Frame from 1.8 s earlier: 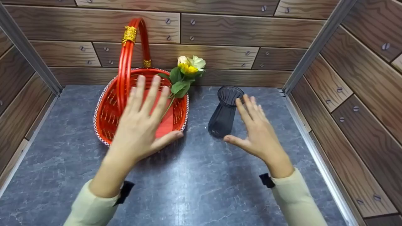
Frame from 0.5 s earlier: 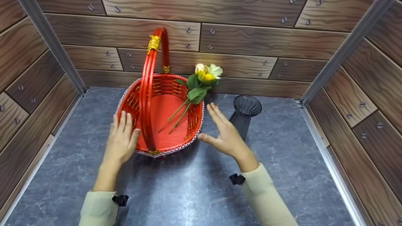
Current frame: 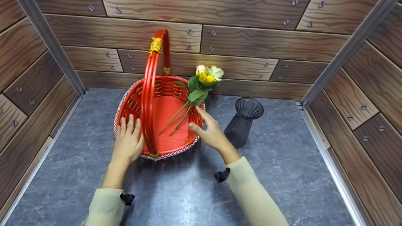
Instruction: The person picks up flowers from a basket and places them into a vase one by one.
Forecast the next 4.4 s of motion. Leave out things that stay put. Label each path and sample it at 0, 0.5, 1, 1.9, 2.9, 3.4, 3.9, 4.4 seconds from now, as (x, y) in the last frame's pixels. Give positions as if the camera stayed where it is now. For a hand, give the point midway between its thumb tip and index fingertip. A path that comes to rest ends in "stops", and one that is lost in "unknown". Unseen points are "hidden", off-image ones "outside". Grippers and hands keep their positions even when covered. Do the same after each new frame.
yellow sunflower: (198, 95) (198, 95) (198, 95) (198, 95) (199, 95) (197, 93) (194, 91) (190, 87)
right hand: (199, 117) (198, 110) (195, 109) (194, 110) (189, 111) (187, 111) (185, 111) (184, 110)

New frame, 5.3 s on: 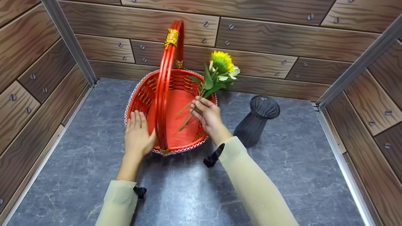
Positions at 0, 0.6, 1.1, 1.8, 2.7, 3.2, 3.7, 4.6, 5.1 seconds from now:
yellow sunflower: (210, 82) (223, 83) (230, 76) (265, 65) (327, 56) (305, 59) (282, 63) (254, 71) (251, 84)
right hand: (202, 103) (211, 104) (221, 101) (249, 90) (299, 83) (285, 91) (273, 97) (264, 106) (265, 109)

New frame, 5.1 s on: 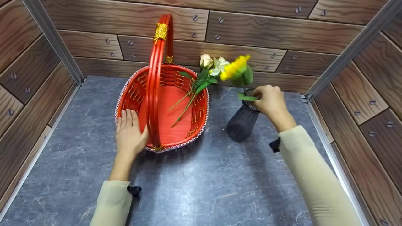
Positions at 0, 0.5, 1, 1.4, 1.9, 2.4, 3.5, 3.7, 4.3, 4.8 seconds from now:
right hand: (256, 102) (266, 101) (235, 112) (211, 114) (199, 109) (197, 105) (195, 106) (194, 106) (194, 103) (191, 103)

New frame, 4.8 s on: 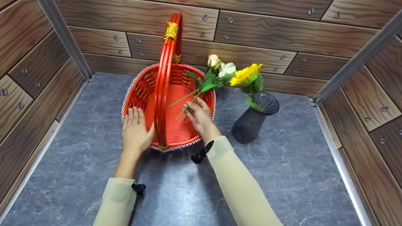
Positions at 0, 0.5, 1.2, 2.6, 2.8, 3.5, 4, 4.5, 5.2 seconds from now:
pale yellow tulip: (209, 87) (208, 86) (209, 86) (211, 90) (212, 89) (219, 91) (228, 89) (250, 82) (286, 74)
right hand: (197, 103) (197, 104) (198, 103) (213, 108) (214, 110) (223, 112) (232, 113) (250, 106) (280, 97)

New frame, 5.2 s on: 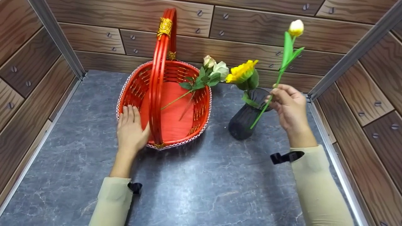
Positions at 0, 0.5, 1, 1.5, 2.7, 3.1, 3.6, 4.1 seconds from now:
pale yellow tulip: (281, 70) (300, 65) (307, 61) (288, 68) (270, 74) (265, 76) (259, 85) (259, 85)
right hand: (276, 93) (290, 86) (295, 82) (280, 90) (269, 96) (266, 98) (268, 97) (248, 98)

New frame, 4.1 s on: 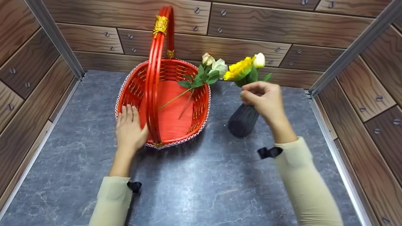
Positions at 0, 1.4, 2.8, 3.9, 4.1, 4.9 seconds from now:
white rose: (198, 83) (198, 83) (198, 83) (196, 81) (195, 78) (196, 75)
right hand: (247, 95) (199, 99) (193, 96) (191, 98) (190, 98) (195, 94)

